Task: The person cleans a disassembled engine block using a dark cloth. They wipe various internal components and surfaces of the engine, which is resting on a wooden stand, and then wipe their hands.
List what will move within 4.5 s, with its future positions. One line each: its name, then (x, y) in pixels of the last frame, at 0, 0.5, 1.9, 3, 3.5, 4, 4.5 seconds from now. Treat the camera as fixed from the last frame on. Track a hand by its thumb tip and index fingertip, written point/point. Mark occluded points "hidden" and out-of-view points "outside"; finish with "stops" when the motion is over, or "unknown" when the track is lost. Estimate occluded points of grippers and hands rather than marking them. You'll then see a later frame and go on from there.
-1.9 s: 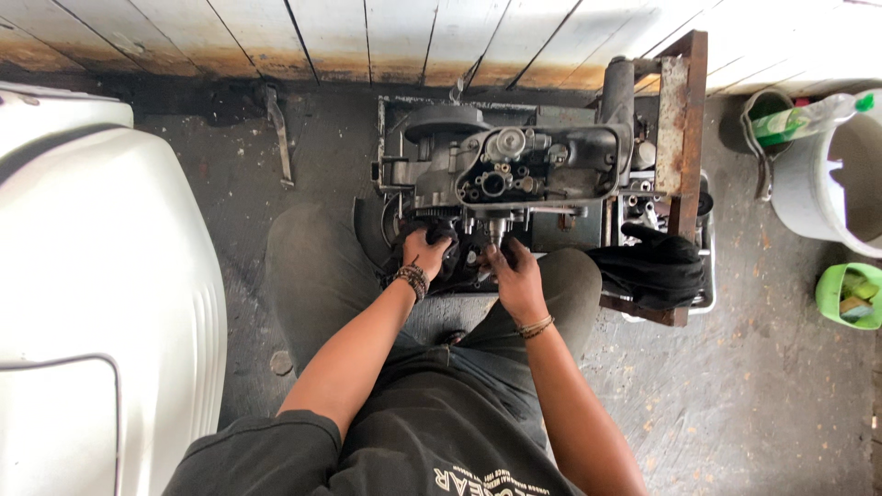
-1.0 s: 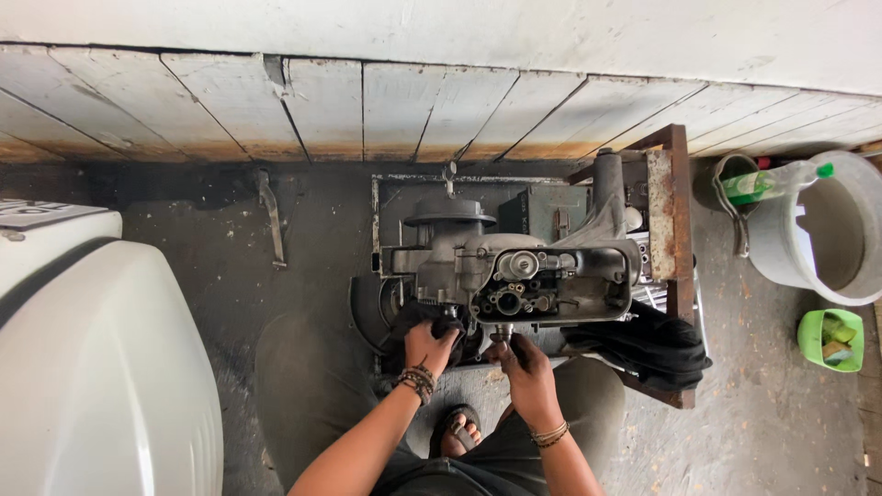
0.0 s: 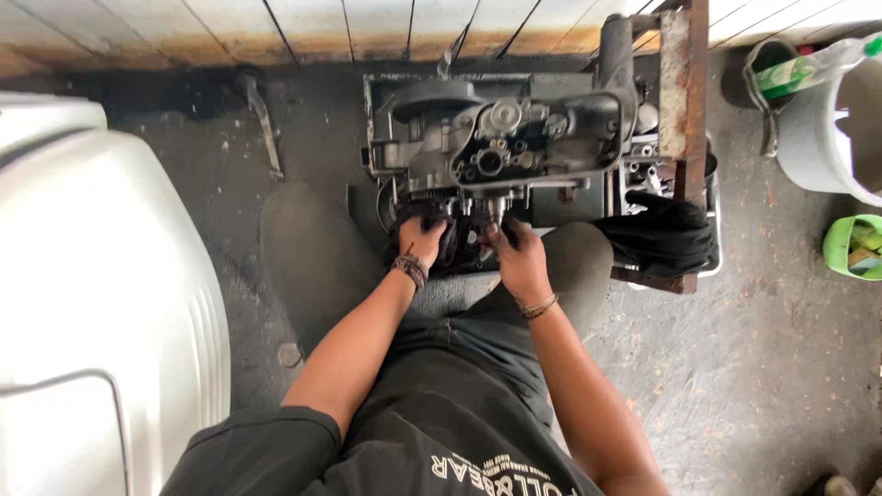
dark wiping cloth: (430, 231) (438, 239) (432, 228) (429, 236) (411, 244) stops
left hand: (444, 219)/(435, 218) (446, 219)/(433, 217) (443, 212)/(435, 222) (426, 210)/(426, 212) (440, 215)/(439, 209) (433, 208)/(438, 203) (462, 222)/(430, 197)

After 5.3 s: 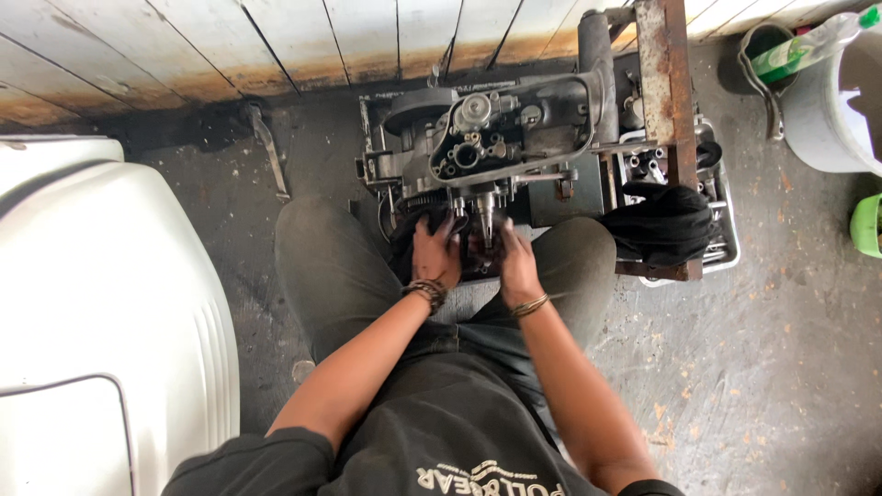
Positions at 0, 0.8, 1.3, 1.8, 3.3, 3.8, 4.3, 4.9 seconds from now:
dark wiping cloth: (420, 234) (426, 247) (437, 251) (437, 248) (440, 242) (438, 247) (445, 264) (431, 259)
left hand: (456, 237)/(451, 211) (422, 225)/(410, 220) (433, 230)/(422, 224) (426, 222)/(419, 223) (437, 241)/(429, 240) (436, 236)/(424, 233) (444, 259)/(439, 258) (423, 248)/(425, 253)
right hand: (498, 228)/(486, 227) (434, 222)/(449, 221) (449, 224)/(445, 222) (445, 215)/(462, 210) (433, 243)/(449, 246) (438, 242)/(449, 239) (453, 266)/(454, 262) (429, 238)/(446, 238)

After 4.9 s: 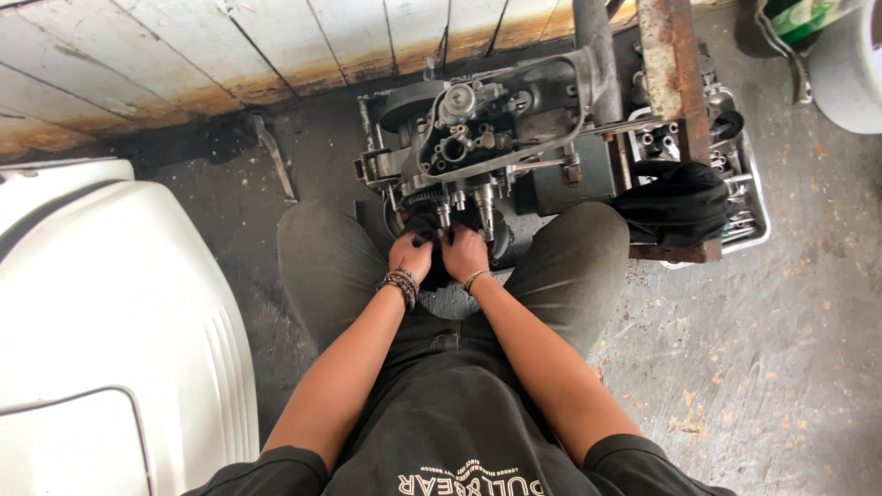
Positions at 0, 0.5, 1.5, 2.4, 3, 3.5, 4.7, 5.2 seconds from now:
dark wiping cloth: (437, 255) (440, 261) (441, 262) (458, 256) (460, 254) (460, 254) (436, 253) (441, 257)
left hand: (427, 244)/(430, 249) (434, 234)/(429, 229) (454, 225)/(446, 224) (448, 230)/(442, 236) (453, 229)/(443, 235) (447, 228)/(439, 233) (422, 223)/(422, 222) (429, 222)/(428, 225)
right hand: (434, 234)/(452, 232) (447, 230)/(445, 239) (442, 235)/(446, 238) (470, 246)/(474, 227) (470, 247)/(474, 227) (471, 247)/(475, 228) (440, 227)/(458, 221) (440, 228)/(448, 226)

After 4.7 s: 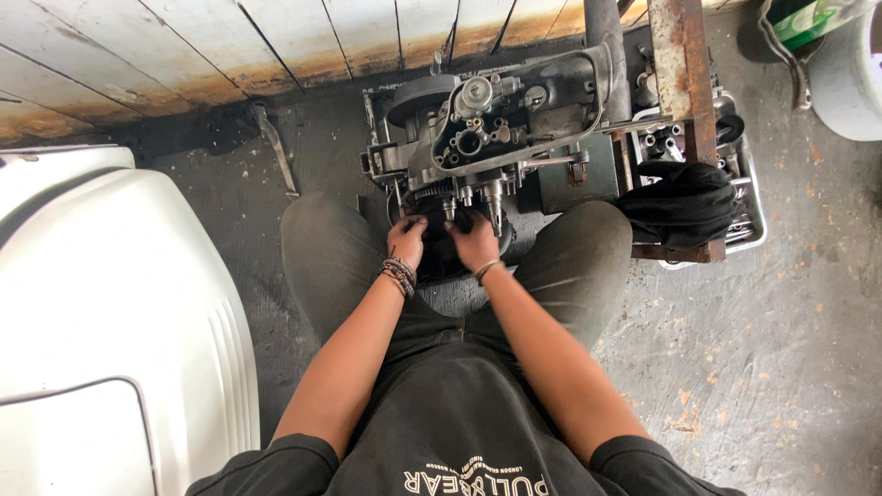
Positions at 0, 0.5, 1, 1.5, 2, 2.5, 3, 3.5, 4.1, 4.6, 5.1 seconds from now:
dark wiping cloth: (438, 248) (443, 251) (462, 244) (456, 242) (467, 244) (463, 253) (460, 250) (449, 252) (445, 253) (443, 254) (438, 248)
left hand: (424, 217)/(424, 216) (432, 216)/(431, 219) (450, 215)/(443, 217) (451, 211)/(437, 217) (451, 212)/(438, 216) (446, 212)/(433, 220) (449, 213)/(438, 219) (446, 212)/(435, 217) (450, 196)/(436, 204) (452, 197)/(435, 203) (428, 190)/(426, 208)
right hand: (443, 221)/(461, 216) (444, 222)/(450, 221) (500, 202)/(501, 194) (482, 200)/(483, 206) (514, 184)/(512, 184) (495, 225)/(491, 222) (486, 232)/(486, 220) (456, 233)/(464, 235) (450, 231)/(459, 229) (451, 228)/(457, 229) (443, 222)/(458, 231)

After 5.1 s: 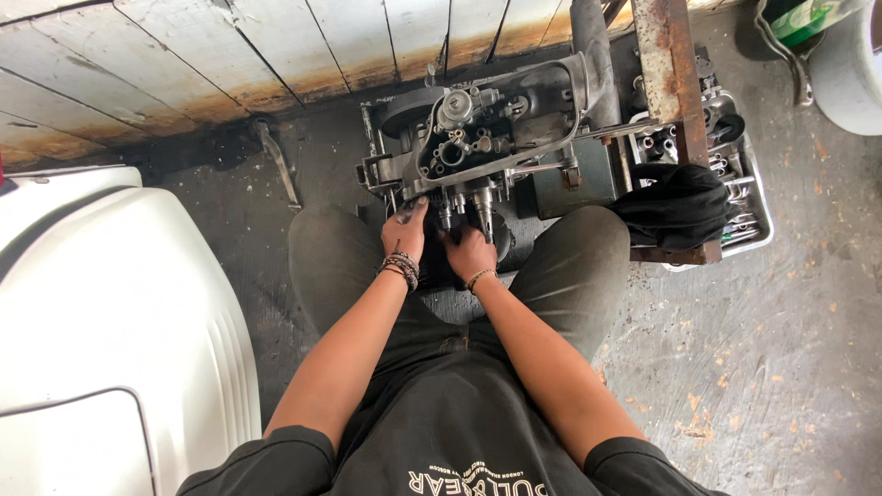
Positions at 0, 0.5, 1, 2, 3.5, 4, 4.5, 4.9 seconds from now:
left hand: (423, 203)/(423, 221) (431, 200)/(416, 215) (432, 199)/(417, 213) (435, 201)/(423, 219) (433, 201)/(425, 211) (432, 200)/(422, 215) (446, 214)/(430, 222) (452, 210)/(437, 217)

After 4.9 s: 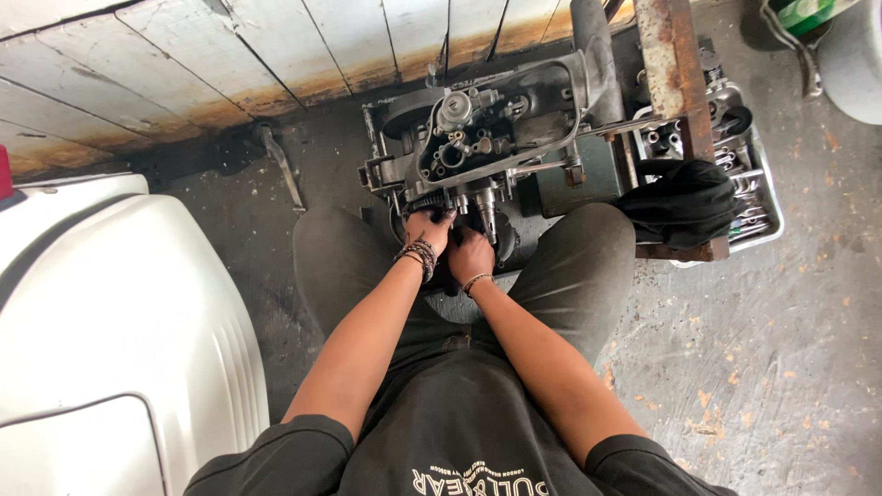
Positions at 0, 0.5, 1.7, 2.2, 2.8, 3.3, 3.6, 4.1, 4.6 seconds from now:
dark wiping cloth: (444, 267) (444, 267) (444, 269) (445, 265) (470, 246) (459, 249) (459, 247) (463, 245) (469, 246)
right hand: (447, 240)/(453, 238) (444, 233)/(448, 235) (447, 233)/(452, 236) (445, 230)/(450, 231) (508, 213)/(516, 206) (486, 233)/(481, 212) (485, 237)/(481, 221) (494, 207)/(491, 201) (502, 218)/(501, 215)

